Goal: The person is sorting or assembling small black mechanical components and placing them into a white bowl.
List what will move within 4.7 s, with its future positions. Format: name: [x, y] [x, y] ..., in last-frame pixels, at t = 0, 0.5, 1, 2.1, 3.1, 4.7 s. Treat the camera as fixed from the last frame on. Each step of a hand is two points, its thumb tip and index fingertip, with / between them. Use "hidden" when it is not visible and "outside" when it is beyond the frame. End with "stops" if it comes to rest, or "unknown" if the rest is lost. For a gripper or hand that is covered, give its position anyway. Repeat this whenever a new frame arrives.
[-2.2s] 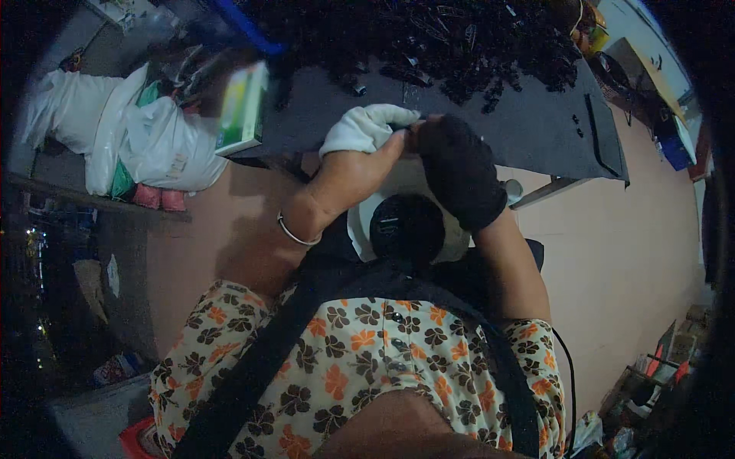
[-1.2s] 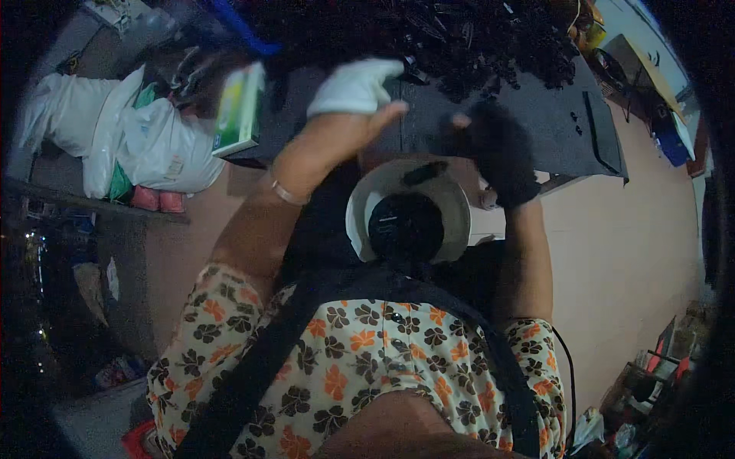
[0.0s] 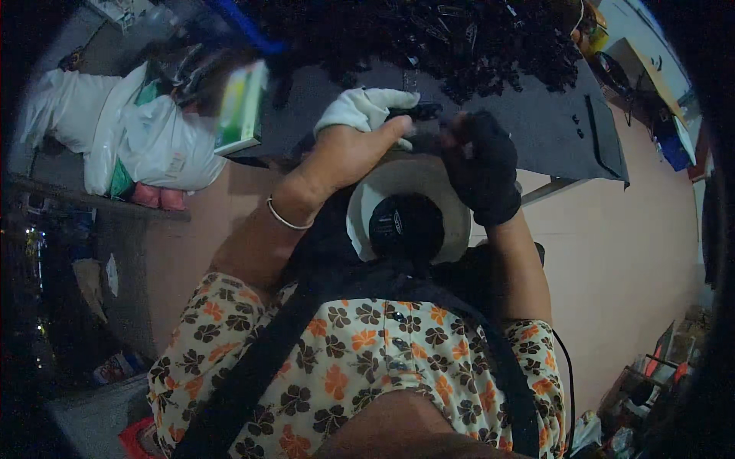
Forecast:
black hair clip: [417, 111] [420, 125] [433, 184] hidden hidden hidden
black hair clip: [348, 80] [348, 80] hidden [402, 120] [427, 114] hidden
left hand: [413, 134]/[418, 116] [410, 144]/[417, 127] [383, 127]/[374, 88] [392, 129]/[399, 109] [409, 145]/[419, 126] [347, 83]/[349, 69]
right hand: [444, 138]/[444, 133] [426, 128]/[435, 126] [459, 133]/[466, 121] [432, 130]/[425, 117] [431, 131]/[431, 136] [461, 107]/[469, 91]

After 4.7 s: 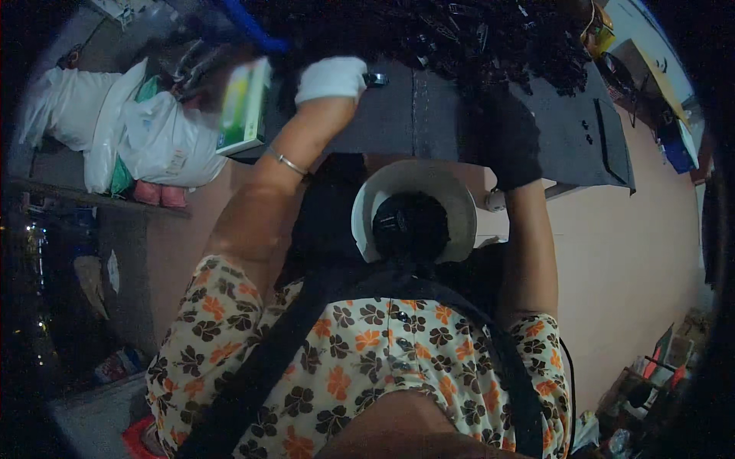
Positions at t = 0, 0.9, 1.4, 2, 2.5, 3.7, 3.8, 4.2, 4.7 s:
black hair clip: [374, 79] [414, 127] [416, 132] [415, 146] [417, 143] hidden hidden hidden hidden
black hair clip: hidden hidden hidden hidden hidden [419, 128] [423, 129] [429, 142] [437, 112]
left hand: [355, 82]/[357, 68] [411, 138]/[417, 116] [421, 143]/[430, 121] [371, 150]/[371, 119] [410, 163]/[419, 125] [403, 117]/[422, 111] [405, 116]/[423, 111] [412, 128]/[430, 127] [420, 138]/[433, 110]
right hand: [472, 111]/[481, 94] [435, 155]/[435, 138] [446, 153]/[443, 144] [430, 162]/[447, 153] [428, 159]/[441, 143] [438, 151]/[431, 142] [438, 149]/[434, 138] [434, 156]/[441, 144] [448, 127]/[445, 143]

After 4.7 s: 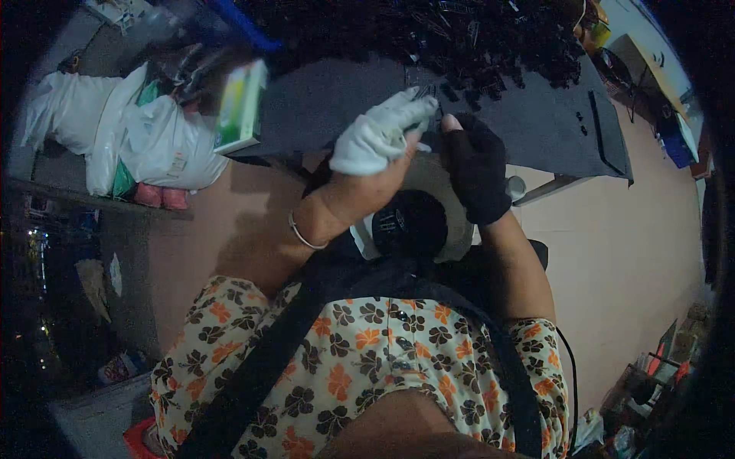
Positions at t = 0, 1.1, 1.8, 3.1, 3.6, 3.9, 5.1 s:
black hair clip: [432, 106] [415, 143] hidden hidden hidden hidden hidden
black hair clip: hidden hidden hidden [414, 106] [434, 129] [438, 119] hidden
left hand: [415, 131]/[427, 104] [415, 152]/[428, 135] [361, 62]/[351, 55] [407, 124]/[417, 103] [420, 140]/[427, 115] [431, 152]/[446, 122] [414, 79]/[403, 43]
right hand: [444, 120]/[440, 137] [427, 149]/[434, 140] [474, 121]/[476, 100] [452, 123]/[457, 118] [454, 125]/[450, 130] [439, 132]/[432, 135] [458, 108]/[465, 95]

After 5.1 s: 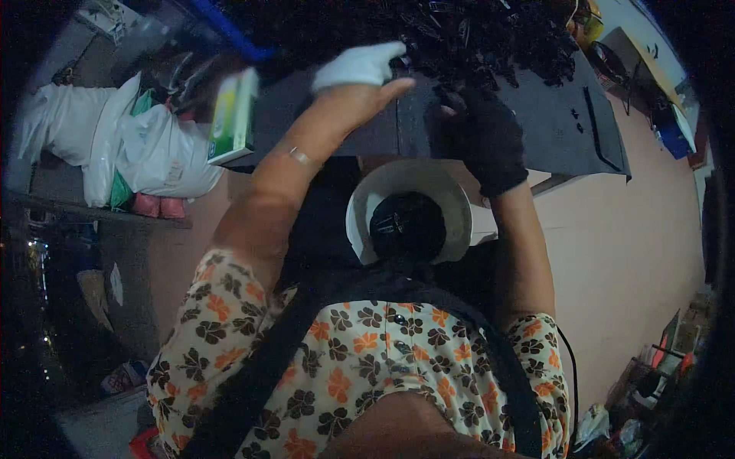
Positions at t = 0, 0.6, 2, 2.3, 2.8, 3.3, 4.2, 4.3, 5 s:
black hair clip: hidden [384, 62] [434, 116] [432, 114] [417, 146] hidden hidden hidden hidden
black hair clip: hidden hidden hidden hidden hidden hidden hidden [413, 81] [427, 122]
left hand: [409, 83]/[397, 47] [377, 77]/[381, 55] [415, 133]/[426, 113] [424, 145]/[437, 121] [407, 147]/[419, 132] [440, 67]/[457, 56] [405, 88]/[406, 78] [402, 91]/[401, 82] [413, 102]/[435, 105]
right hand: [453, 112]/[461, 98] [445, 121]/[449, 109] [436, 127]/[436, 127] [437, 128]/[428, 132] [426, 152]/[437, 139] [482, 101]/[487, 88] [499, 130]/[498, 111] [498, 130]/[496, 109] [453, 135]/[452, 124]

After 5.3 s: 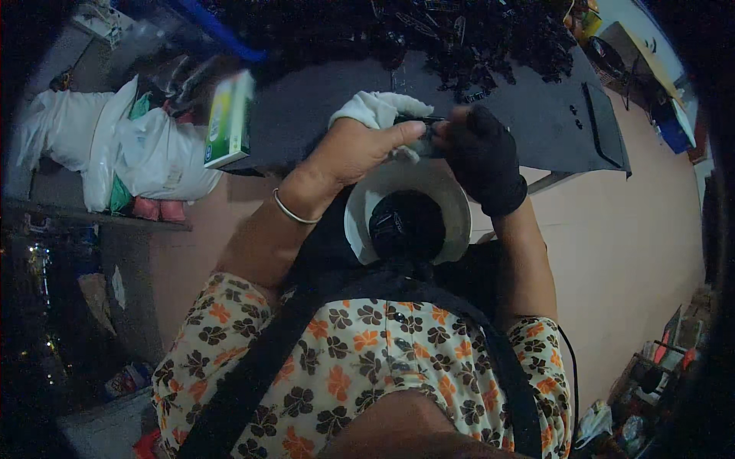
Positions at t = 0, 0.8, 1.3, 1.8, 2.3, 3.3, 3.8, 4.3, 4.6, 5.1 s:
black hair clip: [423, 124] [421, 169] hidden hidden hidden hidden hidden hidden hidden hidden
black hair clip: hidden hidden hidden [391, 82] [418, 111] [421, 118] [418, 159] hidden hidden hidden
black hair clip: hidden hidden hidden hidden [393, 74] [393, 74] [393, 74] [386, 70] [409, 108] [415, 122]
left hand: [422, 127]/[426, 117] [412, 129]/[408, 97] [379, 51]/[382, 39] [383, 87]/[383, 71] [409, 119]/[420, 95] [408, 130]/[414, 115] [411, 146]/[414, 120] [380, 77]/[381, 63] [401, 112]/[408, 93] [413, 134]/[420, 109]
right hand: [443, 140]/[442, 128] [438, 154]/[441, 143] [479, 111]/[480, 93] [480, 111]/[478, 98] [446, 131]/[441, 119] [434, 124]/[445, 111] [432, 155]/[436, 141] [478, 118]/[477, 102] [449, 126]/[442, 108] [444, 142]/[440, 128]

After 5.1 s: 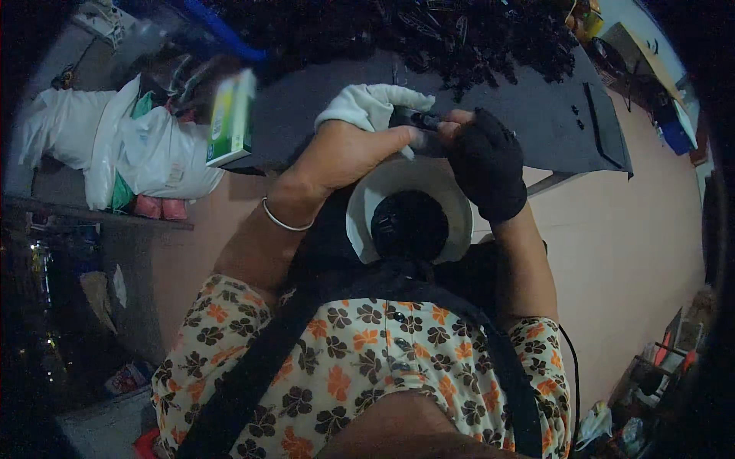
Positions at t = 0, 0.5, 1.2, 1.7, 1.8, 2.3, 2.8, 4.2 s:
black hair clip: hidden hidden hidden [412, 77] [425, 96] [413, 116] [416, 98] [424, 187]
left hand: [415, 132]/[423, 108] [416, 138]/[422, 123] [417, 71]/[407, 62] [397, 91]/[396, 94] [403, 96]/[406, 101] [398, 99]/[418, 94] [403, 111]/[411, 92] [402, 82]/[414, 57]
right hand: [447, 141]/[443, 127] [429, 144]/[435, 129] [460, 108]/[466, 92] [445, 120]/[439, 107] [441, 122]/[435, 107] [436, 130]/[434, 116] [446, 111]/[445, 116] [450, 128]/[461, 110]

